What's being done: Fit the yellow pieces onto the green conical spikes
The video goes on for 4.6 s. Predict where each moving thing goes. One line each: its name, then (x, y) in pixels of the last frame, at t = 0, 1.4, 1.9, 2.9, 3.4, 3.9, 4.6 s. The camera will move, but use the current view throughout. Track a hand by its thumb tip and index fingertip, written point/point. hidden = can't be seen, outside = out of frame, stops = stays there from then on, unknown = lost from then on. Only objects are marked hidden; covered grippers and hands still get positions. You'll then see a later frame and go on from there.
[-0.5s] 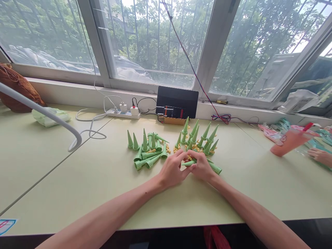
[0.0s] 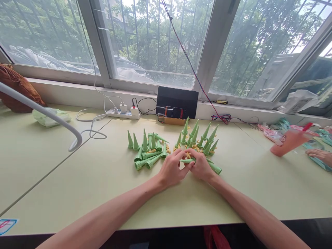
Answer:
green conical spike: (187, 160) (188, 147) (188, 149) (191, 153) stops
small yellow piece: hidden (185, 151) (185, 151) (188, 157) stops
left hand: (192, 163)/(187, 161) (184, 151)/(184, 154) (184, 152)/(184, 157) (187, 156)/(183, 165) stops
right hand: (189, 163)/(184, 157) (191, 148)/(190, 146) (189, 148)/(189, 156) (191, 149)/(186, 149) stops

